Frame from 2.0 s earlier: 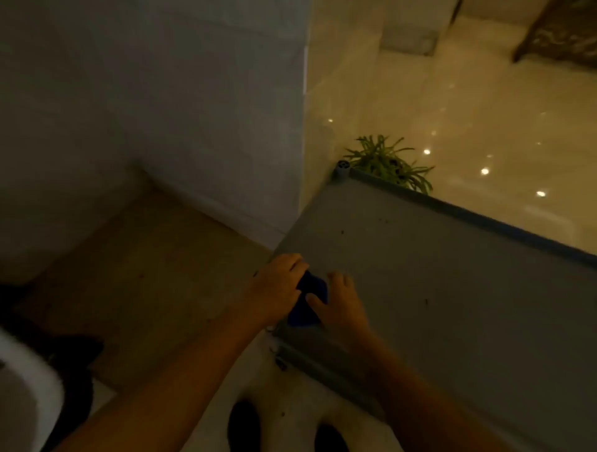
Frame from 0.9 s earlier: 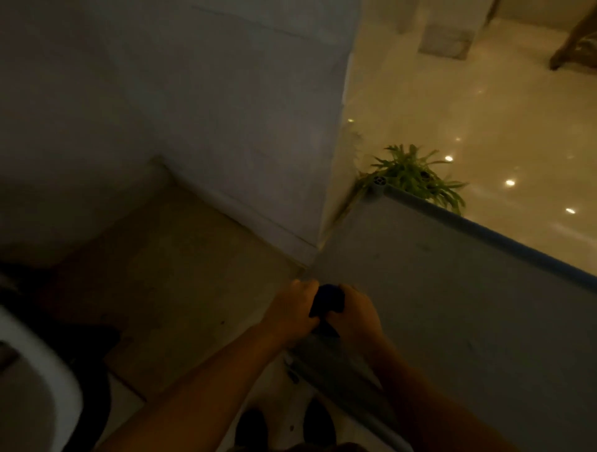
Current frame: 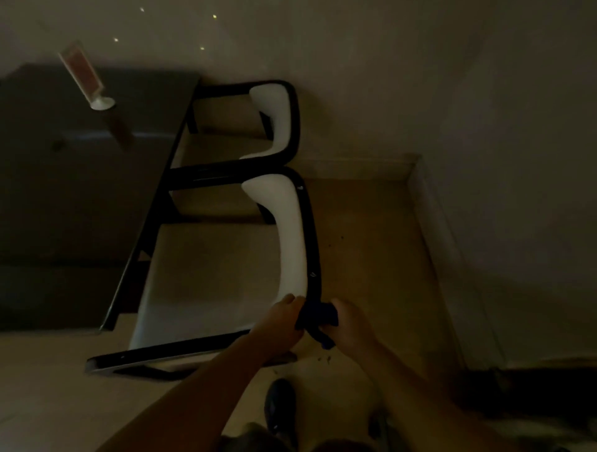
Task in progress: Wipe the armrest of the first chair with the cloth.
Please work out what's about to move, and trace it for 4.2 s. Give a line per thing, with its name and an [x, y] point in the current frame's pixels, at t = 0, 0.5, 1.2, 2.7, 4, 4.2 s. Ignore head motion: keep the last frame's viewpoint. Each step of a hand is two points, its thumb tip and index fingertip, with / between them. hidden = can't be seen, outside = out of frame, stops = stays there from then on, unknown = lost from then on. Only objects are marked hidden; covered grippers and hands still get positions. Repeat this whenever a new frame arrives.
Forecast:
dark blue cloth: [318, 319] [315, 302] [316, 258] [309, 199] [310, 212] [300, 189]
left hand: [302, 322]/[304, 307] [309, 313]/[302, 297] [305, 263]/[308, 252] [303, 201]/[303, 195] [305, 210]/[302, 209] [298, 192]/[295, 186]
right hand: [319, 319]/[326, 319] [316, 300]/[325, 291] [313, 258]/[323, 253] [312, 199]/[310, 193] [308, 210]/[312, 208] [303, 187]/[305, 183]

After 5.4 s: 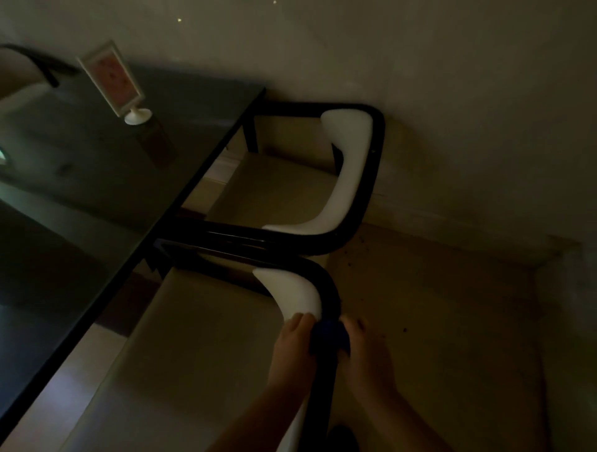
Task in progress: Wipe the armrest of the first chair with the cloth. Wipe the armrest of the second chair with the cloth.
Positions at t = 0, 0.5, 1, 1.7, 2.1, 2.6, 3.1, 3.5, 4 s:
dark blue cloth: [329, 337] outside outside [451, 416] [456, 297] [378, 200] [360, 198] [375, 153] [375, 105]
left hand: [314, 342]/[318, 341] outside outside [427, 417]/[428, 418] [441, 301]/[434, 292] [366, 202]/[362, 195] [359, 194]/[354, 189] [371, 156]/[367, 149] [368, 109]/[366, 101]
right hand: [335, 340]/[338, 315] outside outside [464, 421]/[462, 385] [461, 303]/[469, 290] [381, 203]/[388, 197] [357, 203]/[365, 194] [377, 158]/[382, 147] [382, 105]/[383, 104]

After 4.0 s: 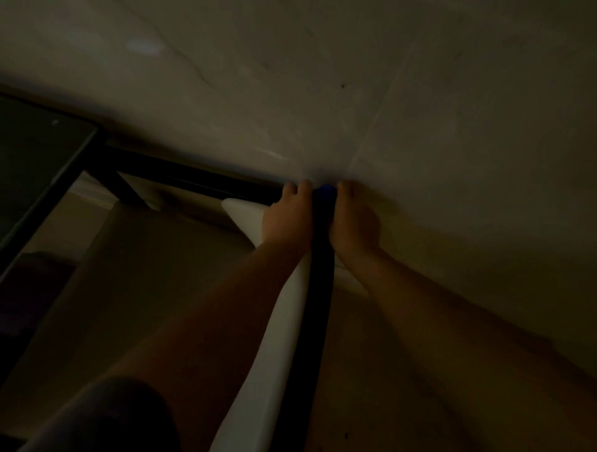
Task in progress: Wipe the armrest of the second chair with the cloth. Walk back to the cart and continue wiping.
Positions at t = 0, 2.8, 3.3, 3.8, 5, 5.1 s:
dark blue cloth: [323, 201] [331, 224] outside hidden hidden hidden
left hand: [308, 210]/[306, 194] [316, 225]/[313, 214] [507, 448]/[500, 437] unknown
right hand: [334, 204]/[338, 199] [340, 232]/[342, 218] unknown

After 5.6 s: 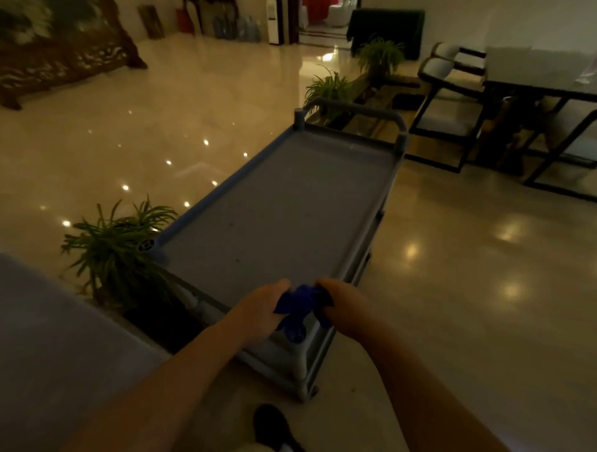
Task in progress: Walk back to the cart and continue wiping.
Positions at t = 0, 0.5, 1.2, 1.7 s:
dark blue cloth: [302, 308] [304, 286] [312, 299] [308, 299]
left hand: [292, 306]/[285, 305] [296, 290]/[296, 286] [306, 310]/[302, 303] [308, 310]/[289, 306]
right hand: [320, 304]/[318, 302] [319, 273]/[314, 273] [320, 296]/[308, 290] [315, 300]/[304, 292]

